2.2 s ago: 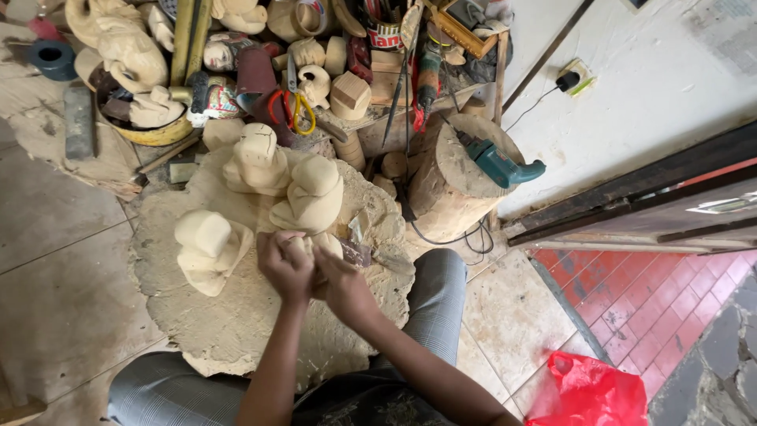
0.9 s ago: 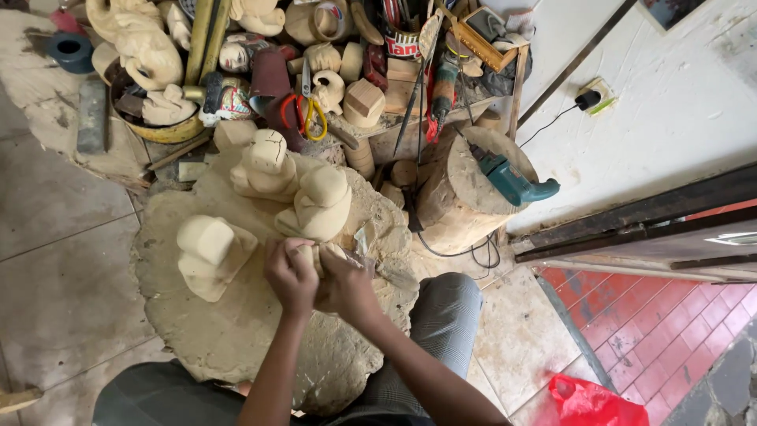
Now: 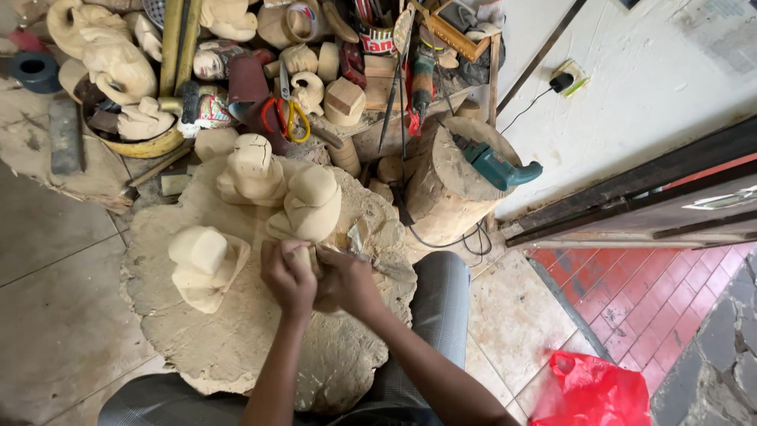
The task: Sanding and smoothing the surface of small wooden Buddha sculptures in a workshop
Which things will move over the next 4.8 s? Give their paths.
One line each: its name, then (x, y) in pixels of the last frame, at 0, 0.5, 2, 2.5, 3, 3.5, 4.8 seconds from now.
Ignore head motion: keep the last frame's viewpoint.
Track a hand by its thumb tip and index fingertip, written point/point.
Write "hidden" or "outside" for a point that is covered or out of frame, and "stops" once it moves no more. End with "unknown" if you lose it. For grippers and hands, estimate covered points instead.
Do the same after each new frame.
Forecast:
small pale wooden Buddha sculpture: (322, 270) (315, 264) (310, 283) (307, 281) (307, 278) (307, 278) (314, 277)
left hand: (286, 244)/(307, 249) (277, 247)/(302, 249) (269, 256)/(291, 260) (279, 262)/(286, 260) (307, 255)/(277, 251) (300, 255)/(279, 251) (303, 254)/(287, 249)

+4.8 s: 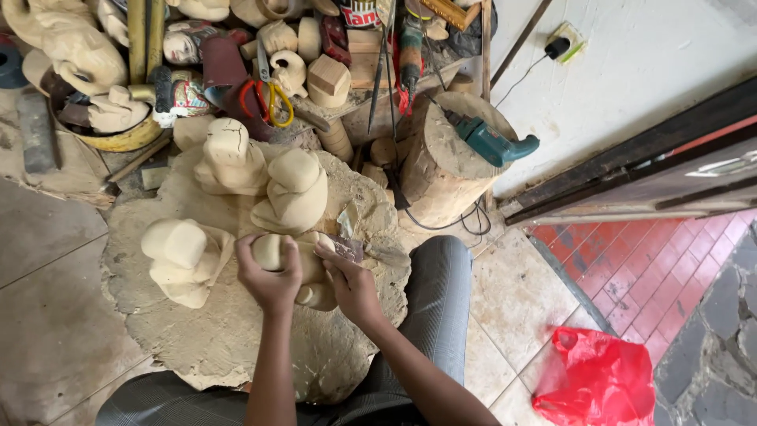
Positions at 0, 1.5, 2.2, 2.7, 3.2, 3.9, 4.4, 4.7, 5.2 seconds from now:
folded piece of maroon sandpaper: hidden hidden (312, 238) (334, 274) hidden hidden hidden hidden (359, 280)
left hand: (287, 242)/(270, 237) (275, 239)/(258, 237) (286, 247)/(269, 242) (275, 240)/(254, 240) (300, 244)/(283, 239) (294, 231)/(277, 226) (312, 243)/(297, 236) (309, 241)/(290, 234) (294, 245)/(286, 234)
right hand: (328, 265)/(315, 251) (320, 257)/(311, 248) (314, 246)/(309, 237) (339, 276)/(330, 269) (325, 261)/(308, 249) (320, 286)/(309, 274) (335, 268)/(318, 254) (350, 297)/(335, 281) (366, 267)/(361, 260)

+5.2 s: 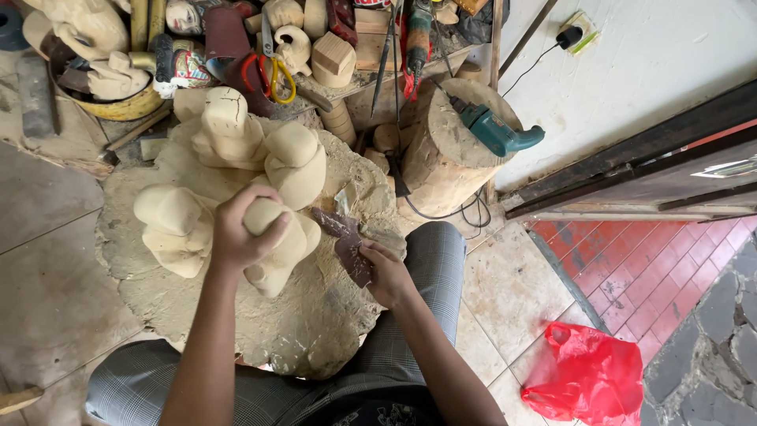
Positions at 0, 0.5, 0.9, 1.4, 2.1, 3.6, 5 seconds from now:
small pale wooden Buddha sculpture: (280, 243) (297, 238) (297, 231) (278, 249) (276, 251) (278, 241) (274, 239)
folded piece of maroon sandpaper: (352, 259) (356, 252) (351, 246) (312, 235) (296, 220) hidden hidden
left hand: (287, 217)/(279, 205) (305, 257)/(335, 226) (305, 216)/(295, 206) (287, 267)/(282, 260) (254, 257)/(255, 264) (242, 240)/(249, 249) (240, 238)/(247, 245)
right hand: (360, 246)/(355, 239) (359, 245)/(358, 237) (353, 237)/(353, 227) (309, 244)/(301, 228) (299, 228)/(292, 216) (271, 252)/(258, 228) (281, 252)/(269, 226)

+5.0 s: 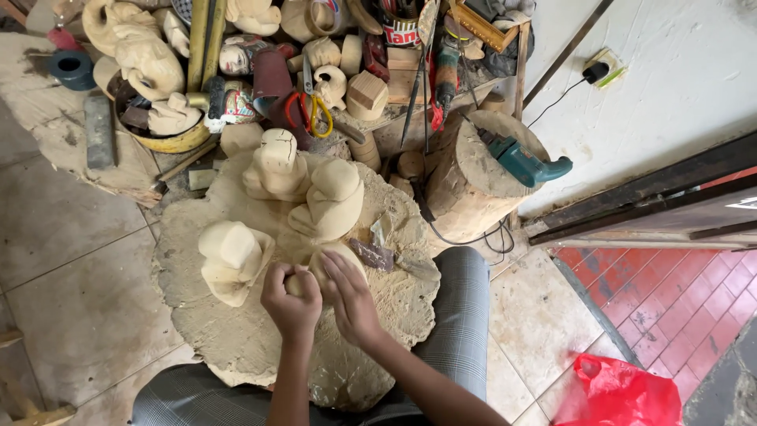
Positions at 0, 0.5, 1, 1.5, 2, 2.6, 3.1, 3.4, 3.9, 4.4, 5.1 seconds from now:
right hand: (332, 284)/(320, 259) (334, 285)/(325, 259) (344, 269)/(330, 248) (340, 250)/(329, 239) (314, 255)/(305, 244) (316, 286)/(313, 256) (335, 279)/(327, 251) (335, 274)/(327, 253) (351, 277)/(344, 251) (320, 271)/(320, 242) (322, 290)/(320, 258)

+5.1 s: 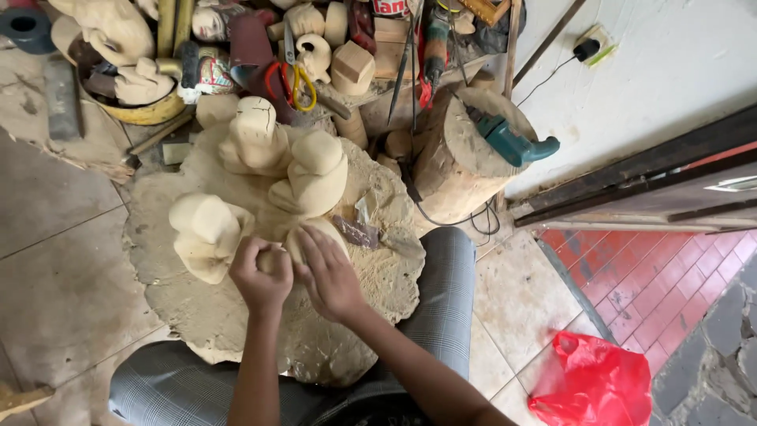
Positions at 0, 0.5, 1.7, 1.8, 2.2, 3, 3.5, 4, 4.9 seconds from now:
small pale wooden Buddha sculpture: (302, 246) (300, 250) (308, 255) (308, 258) (299, 260) (305, 258) (292, 261) (280, 266) (290, 267)
folded piece of maroon sandpaper: hidden hidden (361, 234) (359, 226) (318, 235) (319, 227) (307, 232) hidden hidden
left hand: (271, 247)/(274, 251) (274, 244)/(277, 249) (267, 253)/(276, 255) (267, 253)/(277, 256) (287, 254)/(280, 246) (285, 253)/(287, 249) (275, 259)/(276, 253) (258, 268)/(259, 261) (267, 284)/(266, 280)
right hand: (300, 265)/(298, 232) (318, 230)/(308, 214) (358, 219)/(353, 201) (351, 219)/(357, 209) (319, 246)/(307, 227) (315, 229)/(307, 223) (306, 245)/(301, 230) (292, 264)/(283, 245) (304, 253)/(296, 237)

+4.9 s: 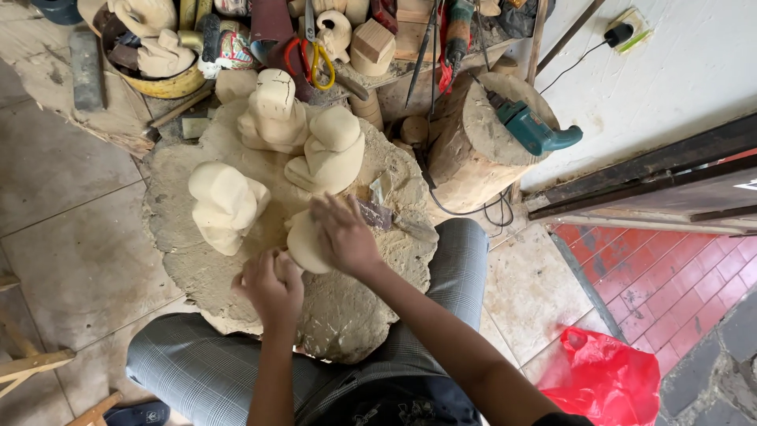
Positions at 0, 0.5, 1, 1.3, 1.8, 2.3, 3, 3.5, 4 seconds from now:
small pale wooden Buddha sculpture: (305, 243) (311, 231) (316, 227) (318, 229) (313, 228) (310, 233) (313, 231) (316, 228) (322, 223)
folded piece of maroon sandpaper: hidden hidden hidden hidden (321, 214) hidden hidden hidden (331, 237)
left hand: (282, 257)/(281, 254) (285, 231)/(298, 237) (281, 238)/(298, 244) stops
right hand: (320, 228)/(312, 212) (316, 220)/(310, 202) (324, 244)/(307, 227) (330, 250)/(313, 230) (321, 232)/(314, 212) (312, 217)/(313, 201) (321, 221)/(317, 196) (319, 235)/(310, 215) (330, 252)/(318, 231)

